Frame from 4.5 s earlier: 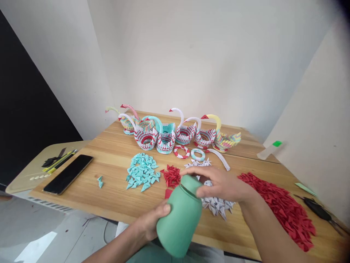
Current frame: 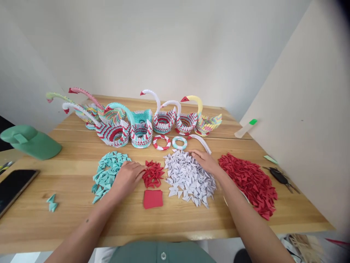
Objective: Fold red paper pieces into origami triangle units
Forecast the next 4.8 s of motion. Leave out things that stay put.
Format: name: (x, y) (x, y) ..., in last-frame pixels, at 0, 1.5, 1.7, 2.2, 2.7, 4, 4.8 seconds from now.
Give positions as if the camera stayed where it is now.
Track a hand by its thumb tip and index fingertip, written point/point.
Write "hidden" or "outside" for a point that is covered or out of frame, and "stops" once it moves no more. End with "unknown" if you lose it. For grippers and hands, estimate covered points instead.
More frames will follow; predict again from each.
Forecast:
small red paper sheet: (153, 199) (153, 199) (153, 199) (153, 199) (152, 198) (160, 187) (175, 184)
left hand: (145, 171)/(146, 171) (137, 171)/(140, 168) (139, 181)/(140, 175) (123, 178)/(128, 173) (127, 175)/(131, 174) (151, 200)/(156, 182) (170, 185)/(167, 186)
right hand: (193, 153)/(187, 152) (161, 251)/(157, 252) (155, 211)/(152, 208) (156, 204)/(152, 201) (159, 204)/(154, 207) (166, 191)/(162, 186) (179, 187)/(177, 186)

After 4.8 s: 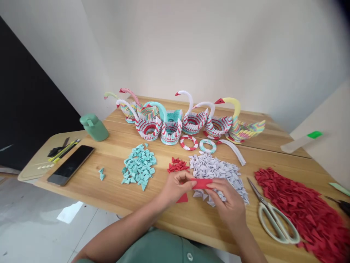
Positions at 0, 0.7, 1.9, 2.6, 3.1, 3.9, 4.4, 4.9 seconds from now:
left hand: (200, 182)/(195, 183) (197, 182)/(198, 181) (200, 186)/(198, 189) (203, 186)/(197, 192) (201, 185)/(197, 190) (197, 179)/(195, 185) (199, 185)/(194, 190) (195, 183)/(195, 191)
right hand: (208, 188)/(206, 186) (204, 183)/(203, 174) (206, 183)/(204, 185) (206, 185)/(203, 181) (205, 184)/(206, 191) (207, 188)/(203, 198) (205, 187)/(202, 190) (203, 181)/(203, 184)

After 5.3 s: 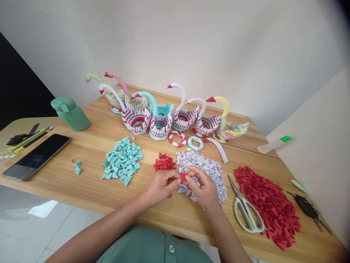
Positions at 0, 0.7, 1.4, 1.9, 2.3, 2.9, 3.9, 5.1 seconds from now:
left hand: (181, 179)/(181, 188) (181, 180)/(180, 185) (181, 184)/(179, 187) (185, 186)/(181, 192) (182, 184)/(181, 189) (187, 183)/(184, 183) (182, 173)/(180, 170) (182, 177)/(182, 184)
right hand: (188, 177)/(186, 168) (186, 178)/(183, 179) (186, 179)/(185, 181) (187, 179)/(185, 185) (185, 179)/(186, 184) (187, 179)/(184, 181) (187, 178)/(181, 178) (188, 176)/(190, 181)

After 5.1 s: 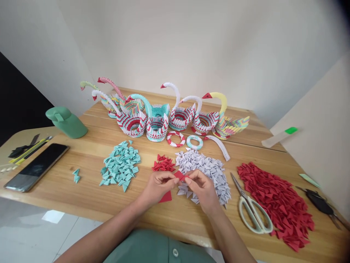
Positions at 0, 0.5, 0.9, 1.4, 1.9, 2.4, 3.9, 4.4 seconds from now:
small red paper sheet: (180, 176) (180, 175) (182, 182) (179, 181) (176, 183) (176, 182) (182, 177) (181, 178)
left hand: (180, 180)/(181, 187) (183, 181)/(179, 184) (181, 182)/(178, 184) (179, 179)/(178, 184) (176, 177)/(175, 183) (177, 176)/(175, 182) (182, 179)/(179, 184) (179, 177)/(175, 185)
right hand: (187, 178)/(189, 183) (185, 179)/(185, 171) (184, 179)/(182, 179) (185, 178)/(183, 178) (186, 181)/(177, 182) (186, 182)/(177, 182) (182, 182)/(184, 187) (184, 181)/(184, 189)

